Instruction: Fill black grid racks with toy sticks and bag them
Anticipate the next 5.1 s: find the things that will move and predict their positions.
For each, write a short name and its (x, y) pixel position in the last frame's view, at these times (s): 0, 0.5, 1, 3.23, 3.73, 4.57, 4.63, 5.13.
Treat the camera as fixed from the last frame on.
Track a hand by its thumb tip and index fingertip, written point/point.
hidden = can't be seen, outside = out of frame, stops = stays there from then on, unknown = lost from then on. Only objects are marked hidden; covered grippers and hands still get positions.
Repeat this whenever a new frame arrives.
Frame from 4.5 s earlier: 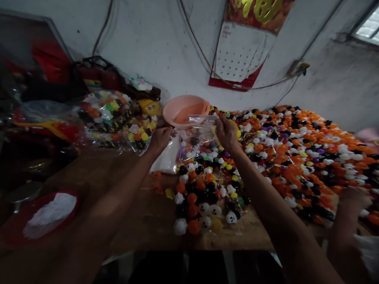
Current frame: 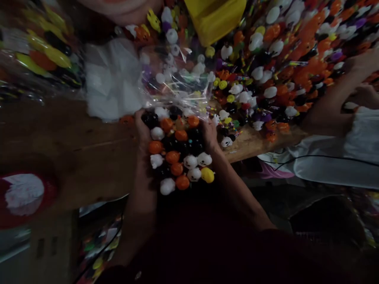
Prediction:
clear plastic bag: (176, 85) (187, 94) (172, 111) (189, 124) (195, 126) (194, 127) (195, 128) (196, 129)
black grid rack filled with toy sticks: (179, 151) (198, 167) (198, 167) (198, 167) (204, 183) (202, 181) (203, 181) (202, 177)
right hand: (198, 114)/(193, 120) (216, 130)/(215, 126) (215, 133)/(210, 130) (218, 160)/(214, 154) (227, 154)/(224, 152) (230, 165)/(226, 164) (233, 165)/(226, 163) (227, 171)/(222, 158)

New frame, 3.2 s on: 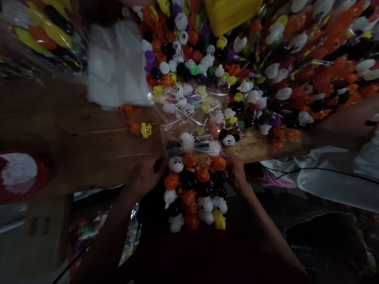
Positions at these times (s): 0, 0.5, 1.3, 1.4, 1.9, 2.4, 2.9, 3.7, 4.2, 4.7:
clear plastic bag: (191, 120) (194, 122) (193, 122) (193, 124) (197, 126) (195, 120) (196, 129) (191, 127) (190, 147) (199, 153)
black grid rack filled with toy sticks: (195, 186) (198, 185) (196, 182) (196, 182) (196, 178) (196, 178) (196, 178) (196, 178) (196, 178) (197, 175)
right hand: (217, 162)/(213, 155) (226, 156)/(224, 153) (229, 169)/(223, 167) (231, 169)/(224, 167) (225, 174)/(222, 159) (224, 171)/(219, 166) (222, 189)/(217, 191) (223, 185)/(218, 183) (231, 203)/(228, 203) (222, 209)/(216, 209)

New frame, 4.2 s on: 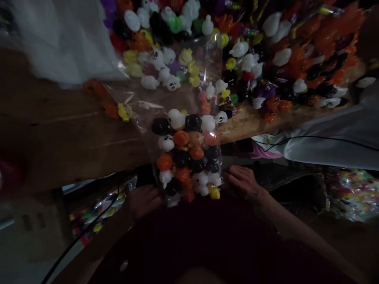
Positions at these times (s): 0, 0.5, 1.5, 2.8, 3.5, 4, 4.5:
clear plastic bag: (181, 126) (190, 133) (182, 99) (181, 92) (187, 103) (184, 108) (185, 109)
black grid rack filled with toy sticks: (188, 158) (190, 155) (182, 103) (181, 88) (181, 89) (180, 97) (181, 96)
left hand: (162, 194)/(160, 200) (165, 180)/(159, 190) (178, 135)/(176, 132) (204, 142)/(208, 119) (221, 168)/(232, 154) (207, 178)/(203, 170) (171, 147)/(157, 132)
right hand: (225, 177)/(222, 177) (216, 184)/(211, 184) (189, 152)/(187, 150) (204, 150)/(197, 148) unknown

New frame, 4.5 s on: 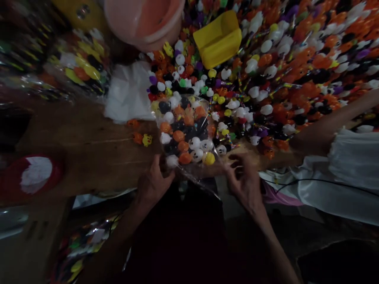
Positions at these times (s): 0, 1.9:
clear plastic bag: (188, 142) (142, 171)
black grid rack filled with toy sticks: (186, 133) (130, 158)
left hand: (172, 171)/(164, 158) (137, 184)/(143, 182)
right hand: (226, 166)/(229, 161) (116, 151)/(122, 142)

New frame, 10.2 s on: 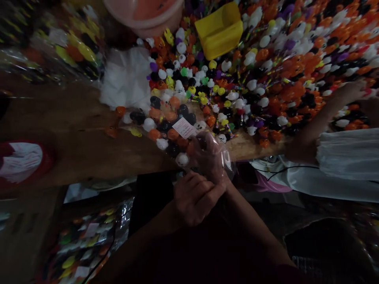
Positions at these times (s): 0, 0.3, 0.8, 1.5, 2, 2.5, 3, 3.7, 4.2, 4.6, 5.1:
clear plastic bag: (182, 136) (183, 135) (182, 138) (182, 140) (178, 141) (180, 139) (183, 142) (183, 134) (183, 138) (187, 138) (193, 130)
black grid rack filled with toy sticks: (175, 129) (176, 128) (176, 131) (176, 130) (176, 130) (176, 130) (179, 132) (180, 127) (180, 128) (185, 130) (191, 124)
left hand: (219, 190)/(226, 185) (221, 191)/(228, 186) (219, 193)/(226, 187) (195, 196)/(196, 196) (182, 169)/(176, 176) (161, 171)/(162, 163) (180, 161)/(188, 151) (191, 155)/(191, 146) (186, 154)/(188, 144) (185, 156)/(191, 144) (198, 151)/(202, 137)
right hand: (193, 137)/(191, 138) (193, 139)/(189, 133) (211, 161)/(204, 152) (220, 181)/(209, 181) (204, 156)/(204, 156) (212, 195)/(213, 204) (188, 164)/(185, 156) (182, 160)/(180, 161) (187, 157)/(183, 157) (194, 156)/(190, 151) unknown

